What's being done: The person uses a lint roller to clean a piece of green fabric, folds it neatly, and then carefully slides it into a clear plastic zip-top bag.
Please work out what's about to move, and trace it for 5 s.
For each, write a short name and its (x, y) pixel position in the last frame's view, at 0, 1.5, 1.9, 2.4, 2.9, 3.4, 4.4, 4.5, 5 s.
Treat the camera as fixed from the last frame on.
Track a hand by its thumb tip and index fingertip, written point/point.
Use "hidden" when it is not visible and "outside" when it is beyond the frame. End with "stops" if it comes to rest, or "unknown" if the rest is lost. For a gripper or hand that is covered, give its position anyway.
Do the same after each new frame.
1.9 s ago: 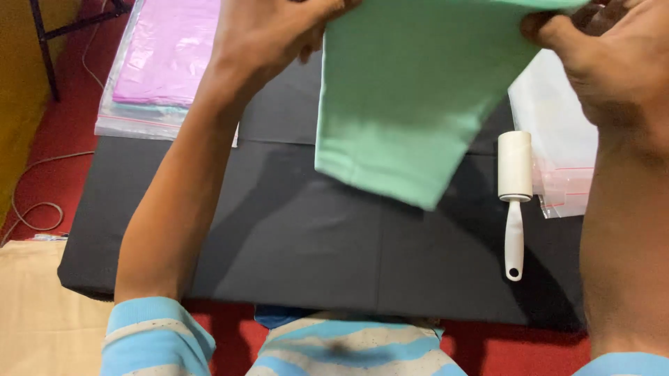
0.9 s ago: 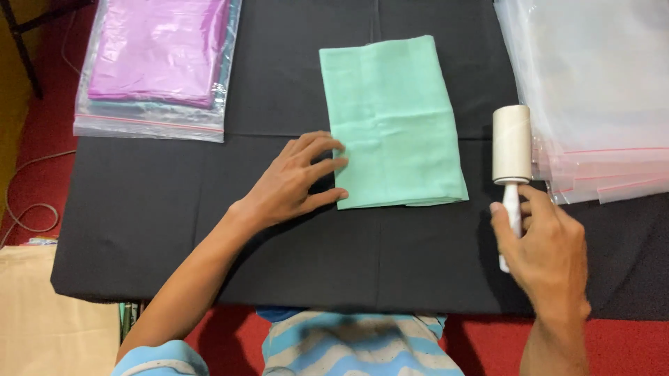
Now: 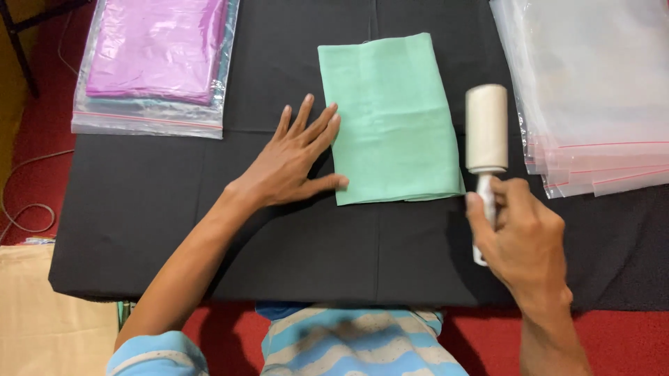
white lint roller: (486, 167) (470, 95) (381, 96) (426, 61) (408, 160) (431, 126) (393, 86) (421, 75) (518, 137)
left hand: (344, 182)/(340, 114) (352, 138)/(326, 59) (352, 116)/(324, 52) (323, 73)/(325, 49) (319, 75)/(321, 48) (356, 139)/(340, 65) (365, 117)/(336, 53) (364, 118)/(336, 54) (339, 157)/(327, 142)
right hand: (474, 198)/(495, 190) (461, 118)/(477, 114) (383, 126)/(393, 115) (446, 77)/(437, 54) (437, 161)/(415, 149) (445, 147)/(444, 132) (400, 107)/(411, 100) (427, 94)/(434, 91) (520, 156)/(526, 151)

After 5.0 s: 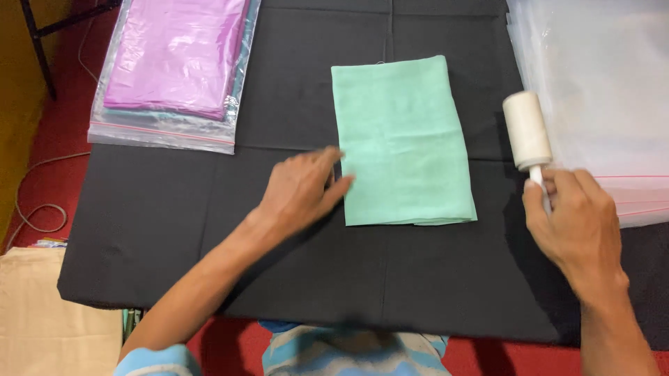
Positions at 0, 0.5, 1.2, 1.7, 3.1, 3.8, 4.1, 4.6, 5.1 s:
folded mint green fabric: (402, 142) (402, 142) (389, 160) stops
white lint roller: (533, 162) (534, 194) (562, 191) stops
clear zip-top bag: (602, 90) (602, 90) (602, 90) (605, 96) (405, 35) (391, 19) (387, 23) (396, 23) (394, 19)
left hand: (349, 178)/(338, 162) (353, 227)/(359, 210) (320, 240)/(331, 222) (337, 227)/(342, 209) (363, 59)/(370, 17) (320, 41)/(343, 42) (337, 59)/(340, 66) (339, 49)/(349, 29) (337, 59)/(344, 49)
right hand: (535, 185)/(542, 180) (521, 200)/(525, 187) (476, 214)/(467, 189) (632, 164)/(627, 157) (441, 14)/(441, 2) (449, 46)/(445, 74) (464, 58)/(446, 45) (425, 104)/(446, 95) (421, 119)/(423, 89)

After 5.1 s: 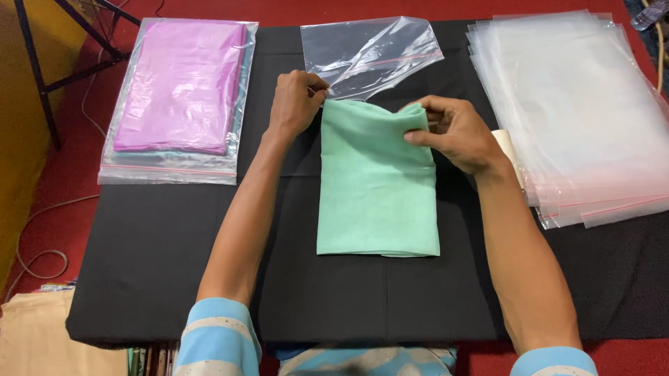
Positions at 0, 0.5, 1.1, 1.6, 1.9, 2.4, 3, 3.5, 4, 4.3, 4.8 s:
clear zip-top bag: (370, 59) (373, 63) (341, 73) (352, 70) (357, 73) (361, 76) (379, 85) (374, 93) (373, 89) stops
left hand: (323, 95)/(329, 86) (324, 110)/(331, 105) (375, 115)/(380, 109) (357, 110)/(365, 100) (387, 112)/(392, 116) (336, 118)/(336, 110) (301, 129)/(296, 110) (298, 155)/(298, 134) (312, 159)/(313, 139) (325, 164)/(323, 142) (352, 138)/(349, 143)
right hand: (401, 140)/(400, 115) (413, 117)/(417, 105) (424, 113)/(419, 104) (422, 115)/(421, 103) (417, 114)/(440, 103) (434, 114)/(431, 111) (447, 145)/(442, 141) (456, 158)/(451, 150) (461, 153)/(456, 145) (442, 149)/(439, 141) (348, 171)/(357, 145)

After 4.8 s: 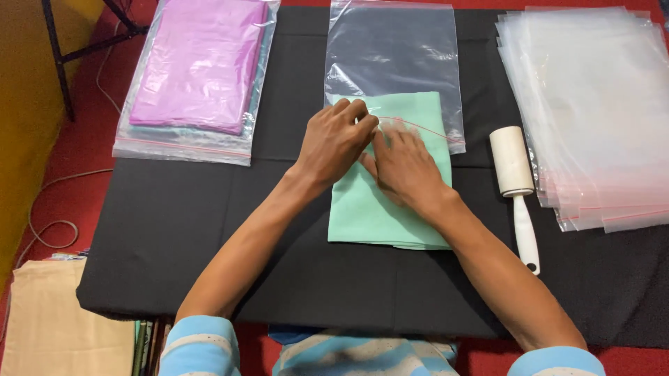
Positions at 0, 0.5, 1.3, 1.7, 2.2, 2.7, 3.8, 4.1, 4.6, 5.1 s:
folded mint green fabric: (389, 170) (388, 133) (385, 78) (384, 58) (383, 61) (387, 80) (397, 104) (396, 105) (395, 109) (394, 111)
clear zip-top bag: (393, 75) (390, 69) (386, 63) (386, 59) (385, 70) (387, 86) (394, 110) stops
left hand: (371, 125)/(368, 129) (372, 126)/(369, 132) (369, 113)/(369, 117) (369, 119)/(371, 122) (324, 144)/(333, 139) (316, 160)/(326, 157) (333, 183)/(335, 186) (318, 177)/(326, 183) (324, 177)/(324, 181) (334, 184)/(331, 190)
right hand: (364, 159)/(374, 133) (376, 130)/(376, 87) (377, 122)/(377, 80) (375, 126)/(388, 99) (434, 141)/(435, 122) (464, 157)/(461, 161) (475, 187)/(468, 193) (469, 189)/(464, 194) (460, 194)/(462, 199) (440, 198)/(449, 202)

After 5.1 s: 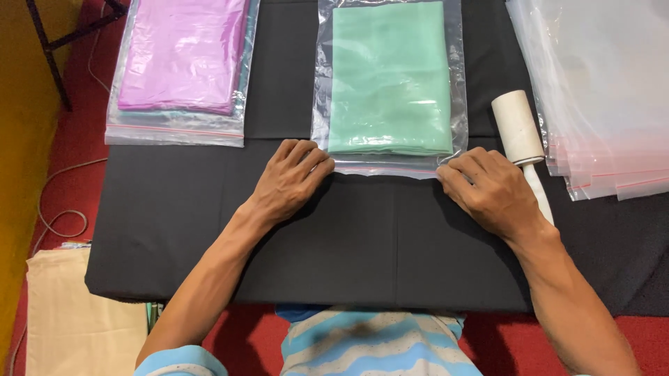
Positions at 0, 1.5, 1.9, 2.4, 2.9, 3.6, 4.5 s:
folded mint green fabric: (390, 80) (386, 87) (386, 77) (379, 119) (376, 121) (376, 123) (377, 91)
clear zip-top bag: (390, 85) (385, 97) (386, 87) (379, 131) (378, 132) (379, 134) (373, 96)
left hand: (329, 163)/(327, 168) (325, 63)/(308, 55) (321, 63)/(329, 43) (301, 93)/(317, 69) (374, 115)/(371, 74) (371, 125)/(372, 84) (322, 49)/(313, 1)
right hand: (441, 172)/(451, 176) (459, 44)/(480, 33) (455, 66)/(460, 44) (489, 88)/(470, 91) (379, 114)/(377, 78) (379, 124)/(376, 89) (402, 6)/outside

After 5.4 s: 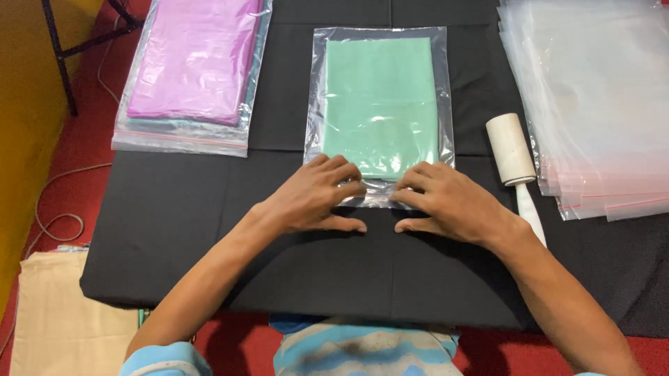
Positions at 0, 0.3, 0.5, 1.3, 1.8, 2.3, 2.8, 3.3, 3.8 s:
folded mint green fabric: (380, 107) (380, 107) (380, 107) (380, 107) (368, 120) (365, 120) (365, 124) (363, 118) (323, 108)
clear zip-top bag: (380, 115) (384, 111) (381, 111) (381, 117) (368, 123) (365, 127) (365, 133) (362, 126) (321, 117)
left hand: (366, 223)/(355, 190) (345, 195)/(344, 193) (344, 185)/(345, 186) (344, 191)/(331, 201) (316, 188)/(313, 200) (316, 200)/(282, 188) (306, 141)/(300, 137) (304, 114)/(301, 115) (250, 99)/(255, 81)
right hand: (395, 222)/(396, 194) (410, 192)/(418, 193) (390, 195)/(394, 182) (375, 192)/(382, 197) (428, 202)/(437, 205) (421, 216)/(435, 202) (428, 120)/(437, 110) (421, 93)/(442, 88) (394, 81)/(396, 69)

